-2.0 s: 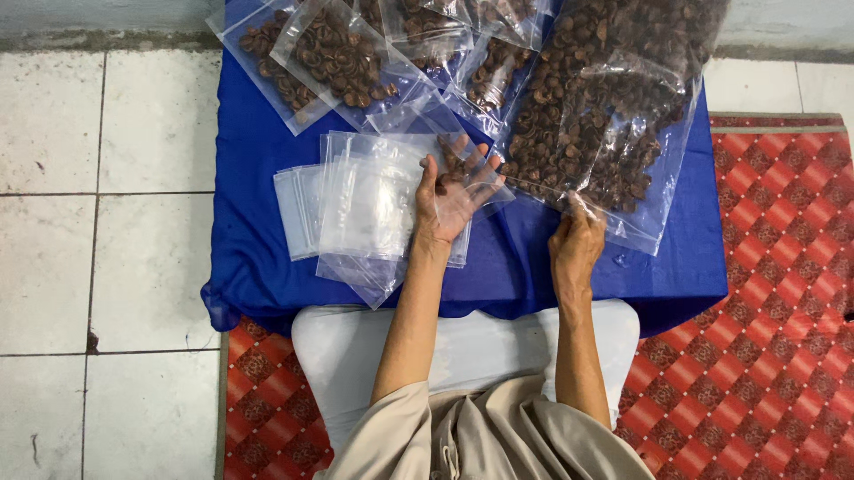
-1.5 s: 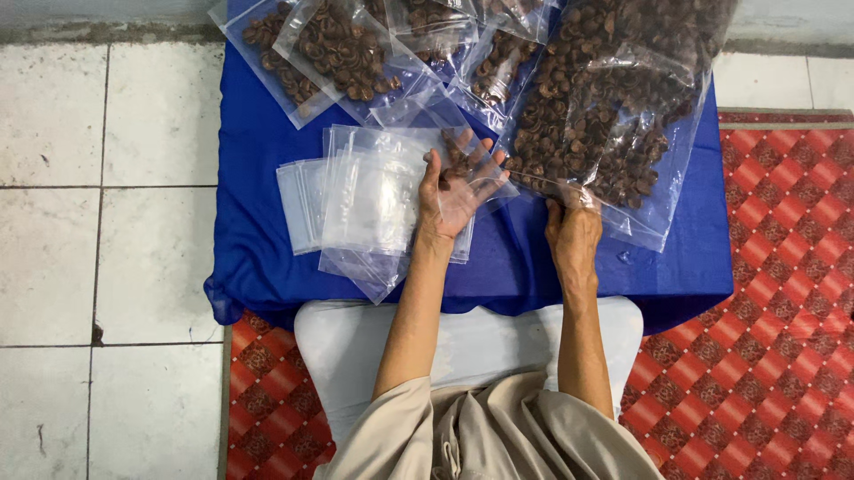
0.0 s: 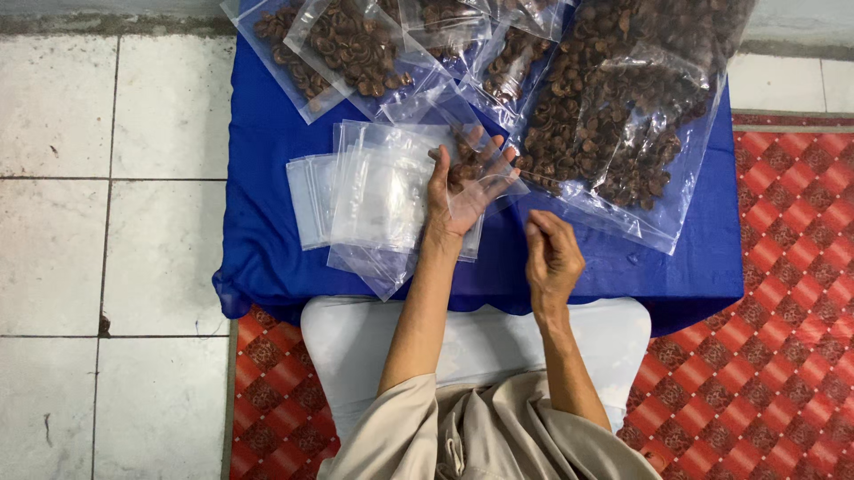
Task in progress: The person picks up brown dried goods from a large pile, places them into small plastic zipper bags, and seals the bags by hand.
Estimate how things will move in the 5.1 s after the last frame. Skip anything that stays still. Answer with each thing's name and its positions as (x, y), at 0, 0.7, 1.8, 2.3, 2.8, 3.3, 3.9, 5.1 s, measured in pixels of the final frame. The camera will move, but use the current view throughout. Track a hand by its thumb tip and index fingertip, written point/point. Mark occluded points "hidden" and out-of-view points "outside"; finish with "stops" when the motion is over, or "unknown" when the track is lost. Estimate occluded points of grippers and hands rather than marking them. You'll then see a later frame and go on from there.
pinch of brown dried pieces: hidden hidden (574, 201) (569, 210) (567, 214) (503, 211) hidden hidden
right hand: (532, 224)/(531, 214) (526, 199)/(529, 176) (581, 220)/(588, 204) (551, 212)/(571, 199) (556, 214)/(561, 204) (496, 216)/(509, 202) (555, 223)/(554, 211) (562, 203)/(585, 181)

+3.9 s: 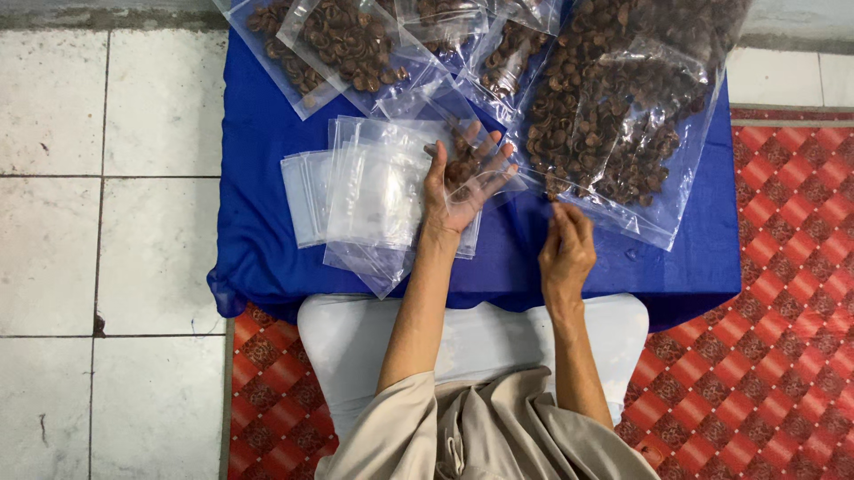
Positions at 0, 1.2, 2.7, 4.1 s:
pinch of brown dried pieces: hidden hidden (565, 193) (547, 218)
right hand: (553, 220)/(552, 208) (560, 200)/(583, 177) (574, 200)/(581, 182) (534, 228)/(546, 219)

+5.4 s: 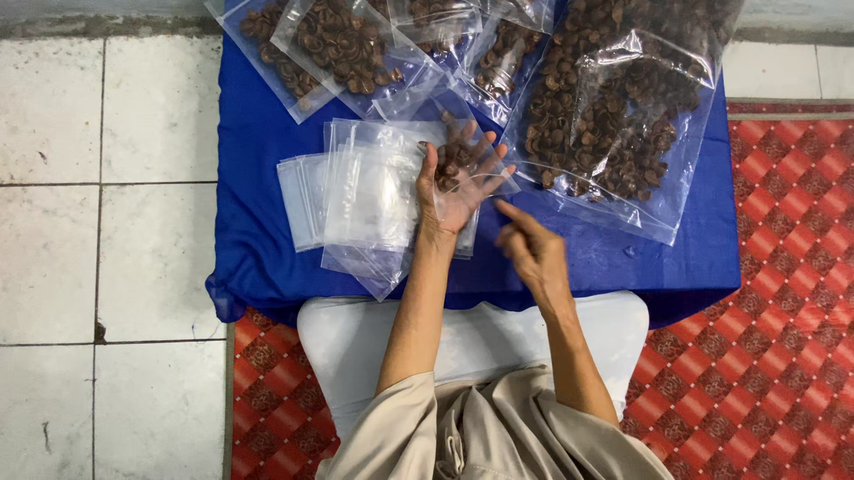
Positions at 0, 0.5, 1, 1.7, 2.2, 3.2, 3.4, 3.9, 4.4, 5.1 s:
pinch of brown dried pieces: hidden hidden (561, 199) (559, 198) (555, 197) (559, 197) (561, 199) (538, 205) (501, 199) hidden
right hand: (512, 235)/(498, 202) (578, 181)/(610, 153) (579, 199)/(583, 171) (550, 200)/(560, 183) (545, 196)/(560, 179) (548, 197)/(558, 182) (551, 198)/(561, 183) (534, 217)/(544, 202) (496, 205)/(508, 190) (543, 208)/(550, 197)

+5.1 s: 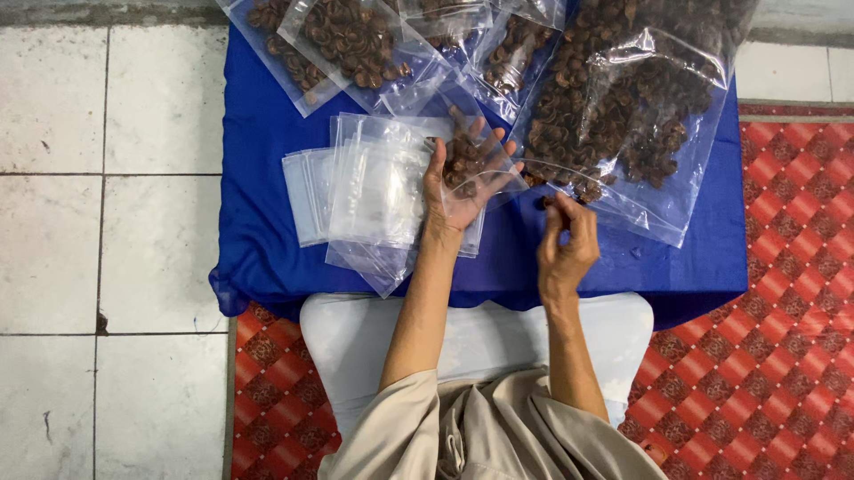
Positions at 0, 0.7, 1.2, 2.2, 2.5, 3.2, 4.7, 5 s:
pinch of brown dried pieces: (546, 203) (558, 211) (506, 214) hidden hidden hidden hidden hidden
right hand: (550, 208)/(558, 197) (543, 211)/(556, 203) (495, 219)/(508, 206) (580, 207)/(611, 200) (567, 202)/(591, 212) (572, 208)/(580, 196) (478, 206)/(499, 184) (503, 221)/(520, 196)

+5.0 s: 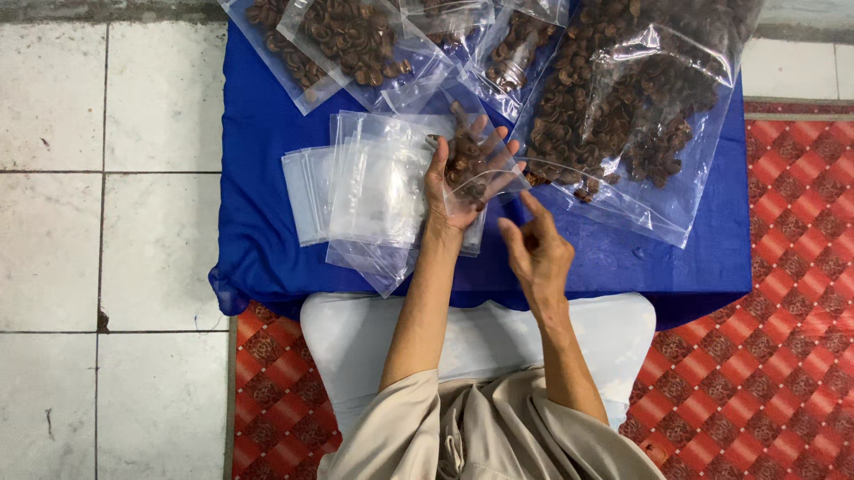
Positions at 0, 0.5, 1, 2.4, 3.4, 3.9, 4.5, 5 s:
pinch of brown dried pieces: hidden hidden (570, 193) (534, 211) hidden hidden hidden hidden
right hand: (505, 221)/(522, 196) (539, 190)/(532, 175) (572, 205)/(586, 187) (527, 216)/(539, 202) (485, 227)/(480, 200) (507, 236)/(501, 186) (595, 209)/(596, 181) (590, 205)/(595, 186)

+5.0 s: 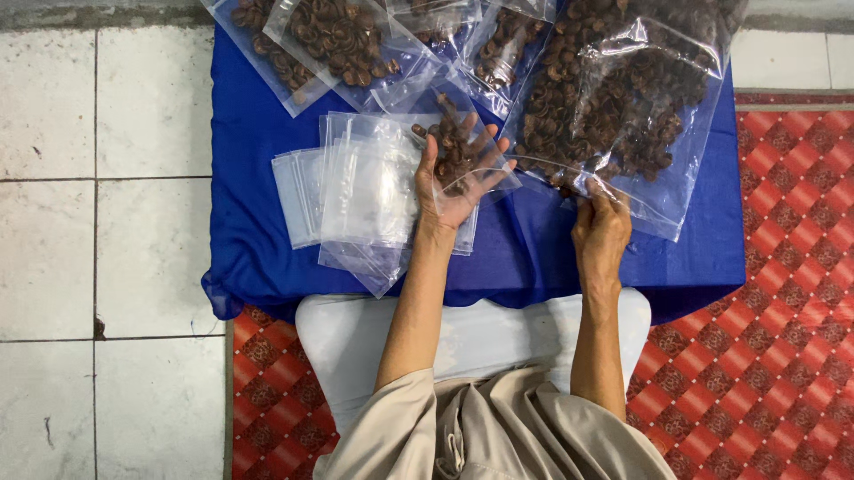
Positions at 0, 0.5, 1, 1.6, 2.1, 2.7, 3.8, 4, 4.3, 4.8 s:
small clear zipper bag: (446, 139) (445, 138) (445, 138) (445, 138) (444, 139) (445, 138) (456, 146) (457, 148) (461, 147) (444, 144)
pinch of brown dried pieces: hidden hidden hidden (564, 188) (499, 204) (477, 200) hidden hidden hidden hidden
right hand: (581, 200)/(586, 181) (555, 184)/(563, 181) (552, 181)/(565, 173) (556, 184)/(558, 183) (496, 214)/(501, 210) (480, 206)/(482, 194) (533, 227)/(538, 216) (530, 226)/(537, 216) (529, 227)/(536, 217) (493, 257)/(498, 226)

